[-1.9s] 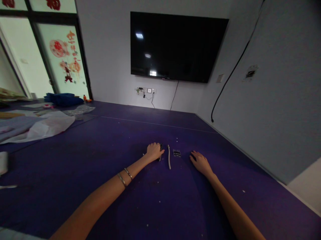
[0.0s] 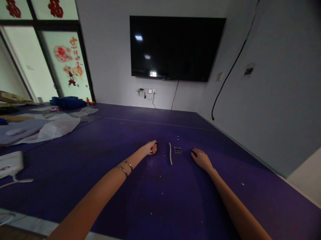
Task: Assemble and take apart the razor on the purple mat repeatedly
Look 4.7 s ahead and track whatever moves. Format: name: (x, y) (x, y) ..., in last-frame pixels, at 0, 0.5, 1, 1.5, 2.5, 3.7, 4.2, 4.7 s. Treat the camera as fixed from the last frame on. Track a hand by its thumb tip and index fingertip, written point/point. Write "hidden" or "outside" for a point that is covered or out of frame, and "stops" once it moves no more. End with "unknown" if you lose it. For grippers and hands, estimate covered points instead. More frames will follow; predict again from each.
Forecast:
black and silver razor: (152, 149) (152, 149) (154, 147) (157, 148) (153, 145) (161, 146) (164, 142) (165, 142)
white toothbrush: (171, 153) (171, 153) (171, 153) (171, 153) (171, 153) (172, 147) (182, 133) (182, 132)
left hand: (156, 142)/(155, 145) (155, 142)/(155, 145) (158, 138)/(157, 146) (160, 141)/(159, 149) (155, 135)/(156, 144) (165, 143)/(164, 144) (169, 143)/(165, 141) (169, 143)/(166, 142)

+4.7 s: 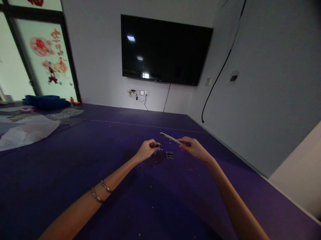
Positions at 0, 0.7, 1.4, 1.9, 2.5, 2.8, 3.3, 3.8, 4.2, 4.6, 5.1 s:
black and silver razor: (156, 147) (156, 150) (156, 151) (156, 153) (157, 152) stops
left hand: (161, 149)/(157, 148) (161, 153)/(157, 151) (160, 153)/(156, 152) (161, 154)/(158, 153) (162, 154)/(158, 153) stops
right hand: (180, 145)/(175, 142) (177, 145)/(173, 144) (176, 147)/(173, 145) (175, 149)/(172, 147) (176, 149)/(172, 147) (177, 148)/(173, 146) (178, 149)/(174, 146) (179, 148)/(175, 146) (179, 149)/(175, 147) (179, 149)/(175, 148) (181, 151)/(177, 150)

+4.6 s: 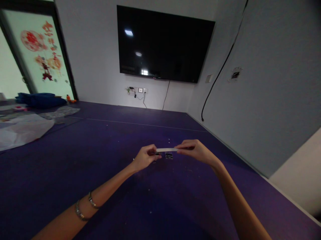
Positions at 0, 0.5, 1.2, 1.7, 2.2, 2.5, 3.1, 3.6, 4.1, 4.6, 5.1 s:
black and silver razor: (157, 154) (157, 153) (158, 154) (158, 155) (159, 156) (158, 155) (158, 155) (157, 155) (157, 156) (158, 155) (151, 151)
white toothbrush: (174, 149) (176, 151) (177, 152) (176, 151) (177, 151) (175, 152) (174, 152) (172, 152) (172, 153) (174, 150) (181, 131)
left hand: (162, 157)/(157, 155) (162, 157)/(158, 156) (163, 158)/(159, 156) (163, 159)/(159, 157) (164, 159)/(159, 158) (163, 159)/(158, 157) (163, 159)/(158, 157) (162, 159)/(157, 157) (162, 159)/(158, 157) (162, 159)/(156, 157) (157, 149)/(154, 150)
right hand: (179, 151)/(174, 149) (181, 153)/(176, 151) (182, 154)/(176, 151) (180, 153)/(176, 151) (180, 153)/(176, 151) (180, 155)/(175, 152) (179, 154)/(175, 152) (177, 154)/(173, 152) (177, 155)/(172, 153) (178, 152)/(174, 151) (184, 138)/(179, 128)

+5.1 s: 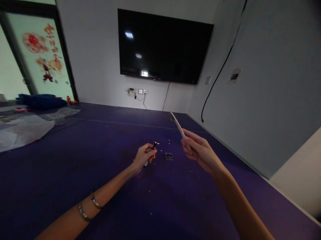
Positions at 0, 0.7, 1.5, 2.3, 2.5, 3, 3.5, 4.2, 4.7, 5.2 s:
white toothbrush: (182, 132) (173, 159) (170, 164) (170, 163) (171, 164) (171, 164) (172, 164) (168, 166) (169, 167) (184, 146)
left hand: (157, 150)/(155, 150) (157, 151)/(159, 152) (156, 151)/(159, 152) (156, 150)/(159, 151) (156, 150)/(158, 151) (156, 151)/(159, 152) (159, 154)/(160, 153) (161, 156)/(161, 153) (161, 155)/(160, 153) (159, 151)/(155, 152)
right hand: (184, 139)/(180, 129) (172, 160)/(170, 152) (170, 165)/(168, 157) (170, 164)/(168, 155) (170, 165)/(168, 156) (171, 165)/(168, 156) (172, 165)/(169, 157) (168, 169)/(167, 160) (169, 169)/(168, 160) (185, 145)/(181, 143)

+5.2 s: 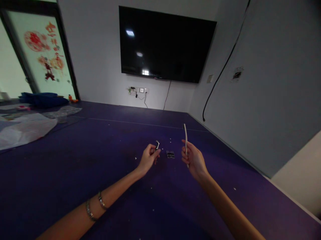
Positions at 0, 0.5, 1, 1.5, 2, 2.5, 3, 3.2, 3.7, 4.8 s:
black and silver razor: (156, 149) (158, 150) (160, 151) (161, 152) (163, 153) (163, 154) (163, 157) (164, 159) stops
white toothbrush: (186, 144) (179, 147) (177, 153) (179, 153) (178, 154) (177, 154) (179, 153) (176, 153) stops
left hand: (161, 150)/(157, 150) (160, 151)/(161, 150) (161, 153)/(162, 151) (162, 154)/(163, 152) (165, 155)/(166, 154) (166, 156)/(167, 155) stops
right hand: (187, 143)/(183, 142) (180, 148)/(179, 151) (178, 152)/(179, 157) stops

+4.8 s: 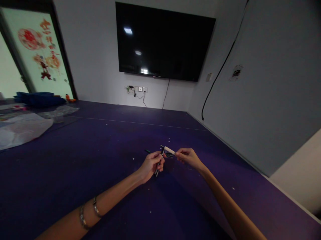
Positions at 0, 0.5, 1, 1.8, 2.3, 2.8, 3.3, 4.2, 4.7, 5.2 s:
black and silver razor: (160, 160) (160, 157) (159, 153) (156, 153) (158, 154) (158, 152) (157, 154) (159, 159) (159, 155) (157, 154)
white toothbrush: (174, 153) (179, 148) (177, 147) (172, 153) (175, 155) (177, 152) (176, 159) (166, 169) (164, 167) (162, 167)
left hand: (164, 155)/(165, 157) (164, 155)/(165, 155) (161, 154)/(163, 151) (160, 154)/(162, 152) (161, 155)/(162, 153) (161, 155)/(162, 153) (160, 152)/(160, 150) (161, 156)/(163, 154) (161, 156)/(162, 153) (160, 153)/(160, 152)
right hand: (175, 153)/(176, 158) (180, 149)/(181, 155) (179, 149)/(174, 145) (177, 155)/(170, 152) (180, 156)/(173, 152) (181, 154)/(175, 152) (173, 150)/(171, 154) (164, 160)/(161, 165) (163, 159)/(161, 164) (161, 157)/(159, 162)

